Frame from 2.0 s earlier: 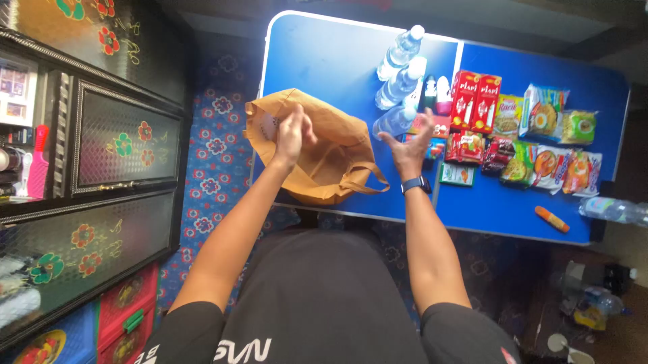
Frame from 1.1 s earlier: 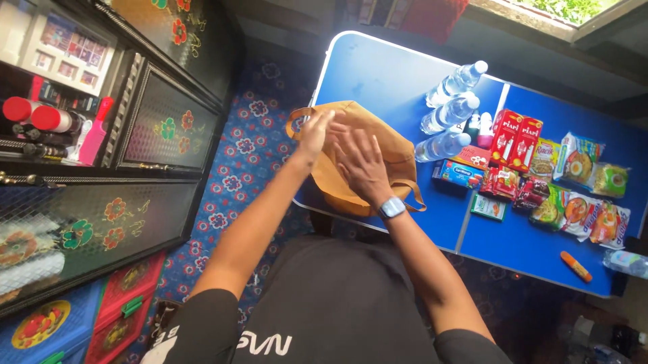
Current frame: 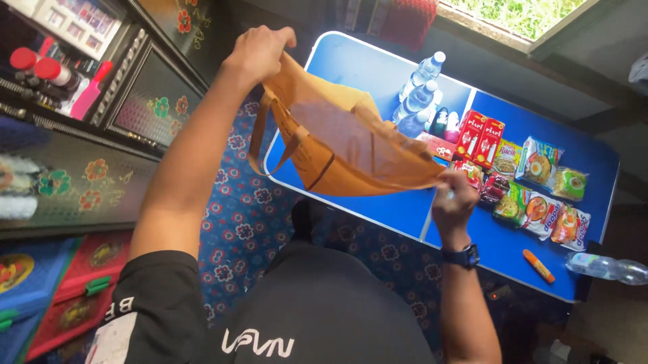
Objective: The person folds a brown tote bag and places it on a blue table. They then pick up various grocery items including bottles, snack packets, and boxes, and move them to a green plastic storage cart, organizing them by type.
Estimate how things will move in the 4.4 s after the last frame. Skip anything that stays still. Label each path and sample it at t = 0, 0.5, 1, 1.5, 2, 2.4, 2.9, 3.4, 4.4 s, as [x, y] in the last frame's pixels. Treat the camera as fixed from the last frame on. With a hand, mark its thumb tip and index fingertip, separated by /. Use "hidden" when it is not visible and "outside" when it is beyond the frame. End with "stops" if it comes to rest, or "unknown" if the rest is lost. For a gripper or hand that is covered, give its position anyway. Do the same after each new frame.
brown tote bag: [344, 136] [390, 156] [351, 174] [344, 160] [332, 154] [344, 149] [345, 152] [348, 154] [329, 117]
left hand: [276, 57]/[290, 44] [292, 104]/[300, 100] [299, 176]/[293, 177] [303, 144]/[297, 138] [259, 94]/[258, 89] [279, 108]/[277, 104] [265, 121]/[277, 114] [289, 135]/[291, 132] [248, 80]/[253, 74]
right hand: [446, 180]/[443, 176] [506, 163]/[535, 149] [407, 189]/[426, 186] [366, 178]/[351, 158] [412, 173]/[410, 166] [398, 194]/[407, 191] [416, 192]/[429, 183] [395, 183]/[399, 180] [424, 151]/[426, 149]

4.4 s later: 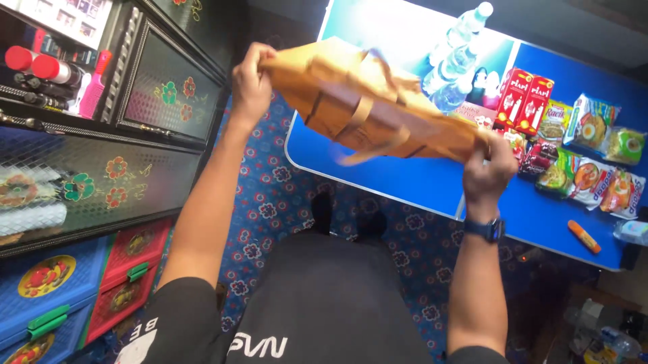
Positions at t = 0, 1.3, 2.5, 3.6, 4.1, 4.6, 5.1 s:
brown tote bag: [364, 103] [360, 150] [358, 153] [359, 106] [351, 108] [340, 111] [341, 102]
left hand: [266, 65]/[271, 57] [319, 135]/[291, 85] [340, 125]/[334, 100] [330, 143]/[336, 123] [305, 135]/[291, 110] [324, 187]/[335, 153] [316, 150]/[315, 146]
right hand: [478, 135]/[480, 131] [415, 149]/[407, 136] [398, 140]/[413, 138] [363, 140]/[367, 127] [356, 156]/[367, 137] [366, 166]/[370, 165] [357, 133]/[360, 121]

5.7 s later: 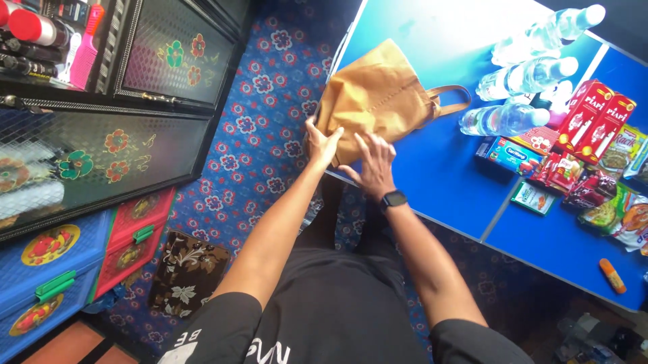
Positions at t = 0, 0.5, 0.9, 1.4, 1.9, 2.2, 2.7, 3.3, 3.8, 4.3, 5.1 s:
brown tote bag: [373, 101] [384, 124] [396, 124] [380, 126] [379, 128] [383, 94] [363, 67] [360, 75] stops
white and green spray can: hidden hidden hidden hidden hidden hidden hidden hidden hidden [596, 95] [586, 75]
left hand: [342, 129]/[314, 118] [367, 151]/[368, 127] [394, 138]/[397, 125] [370, 122]/[360, 101] [369, 155]/[366, 136] [359, 125]/[357, 98] [362, 111]/[361, 78] [423, 151]/[449, 167] [527, 222]/[490, 233] [571, 183]/[564, 175] [548, 186]/[546, 179]
right hand: [345, 165]/[363, 136] [385, 161]/[403, 146] [407, 161]/[427, 135] [380, 148]/[401, 138] [382, 144]/[385, 127] [411, 69]/[416, 50] [367, 83]/[378, 59] [384, 196]/[396, 171] [516, 217]/[520, 233] outside [542, 69]/[552, 73]

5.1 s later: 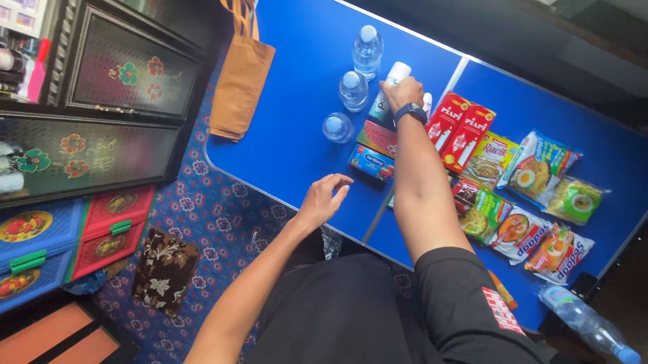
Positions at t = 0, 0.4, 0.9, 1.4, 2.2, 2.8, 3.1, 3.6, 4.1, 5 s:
white and green spray can: [390, 89] [411, 123] [371, 158] [360, 164] [377, 155] [369, 159] [368, 161] [273, 198] [116, 193] outside
dark green roll-on deodorant: [402, 111] [402, 111] [402, 111] [405, 99] [400, 160] [397, 164] [403, 167] [327, 194] [167, 193] outside
white and pink roll-on deodorant: [426, 103] [426, 103] [426, 103] [426, 103] [423, 116] [416, 108] [432, 102] [386, 194] [197, 189] outside
left hand: [346, 188]/[349, 181] [392, 172]/[389, 143] [375, 178]/[377, 159] [369, 190]/[368, 177] [392, 184]/[388, 165] [388, 189]/[380, 171] [392, 193]/[390, 166] [308, 226]/[313, 193] [160, 216]/[170, 192] outside
right hand: [380, 84]/[399, 87] [409, 117]/[417, 118] [409, 104]/[426, 95] [394, 103]/[422, 92] [418, 127]/[432, 125] [408, 116]/[427, 106] [419, 112]/[436, 104] [357, 212]/[371, 192] [155, 204]/[177, 186] outside

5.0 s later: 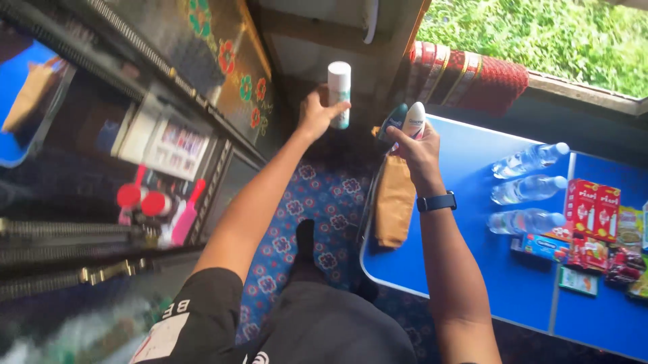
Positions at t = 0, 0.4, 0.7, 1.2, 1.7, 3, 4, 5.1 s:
white and green spray can: [339, 95] [330, 24] [332, 12] [327, 4] [327, 4] [327, 4] hidden hidden
dark green roll-on deodorant: [393, 123] [365, 63] [357, 50] [335, 16] [307, 16] [312, 8] hidden hidden
white and pink roll-on deodorant: [413, 124] [376, 60] [365, 44] [342, 11] [341, 9] outside hidden hidden
left hand: [348, 104]/[335, 90] [335, 36]/[326, 19] [334, 27]/[330, 8] [331, 35]/[319, 9] [311, 26]/[304, 15] [314, 58]/[320, 64] [497, 322]/[495, 315] [639, 294]/[623, 291]
right hand: [389, 129]/[398, 121] [360, 68]/[372, 66] [351, 55]/[364, 54] [333, 24]/[343, 18] [339, 26]/[348, 16] [314, 62]/[326, 45] outside outside

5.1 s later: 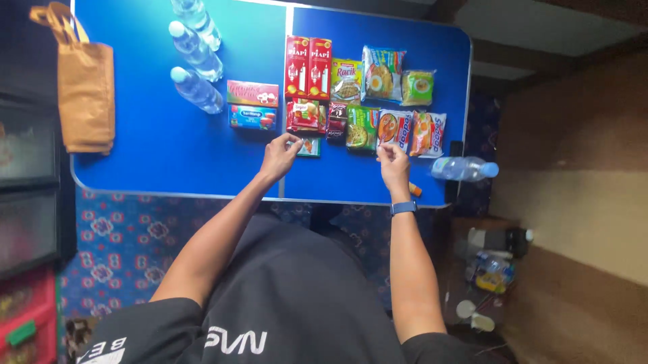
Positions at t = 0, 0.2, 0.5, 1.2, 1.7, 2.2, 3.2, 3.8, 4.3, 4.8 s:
green instant noodle packet: [361, 128] [361, 128] [356, 128] [368, 119] [342, 107] [310, 120] [298, 130] [274, 151] [271, 161] [266, 159]
blue and white instant noodle packet: [383, 75] [383, 75] [383, 75] [383, 75] [383, 75] [382, 69] [358, 78] [357, 121] [348, 119] [316, 146]
left hand: [301, 141]/[298, 142] [318, 149]/[312, 151] [334, 159]/[330, 157] [335, 133]/[332, 128] [337, 109]/[346, 104] [309, 127]/[308, 117] [299, 130]/[299, 122] [276, 160]/[253, 131] [273, 150]/[261, 134] [308, 149]/[313, 141]
right hand: [380, 147]/[381, 145] [371, 147]/[381, 130] [359, 153]/[348, 103] [350, 146]/[385, 90] [364, 116]/[376, 87] [379, 87]/[387, 50] [353, 89]/[378, 50] [346, 130]/[372, 99] [329, 132]/[357, 96] [382, 139]/[390, 134]

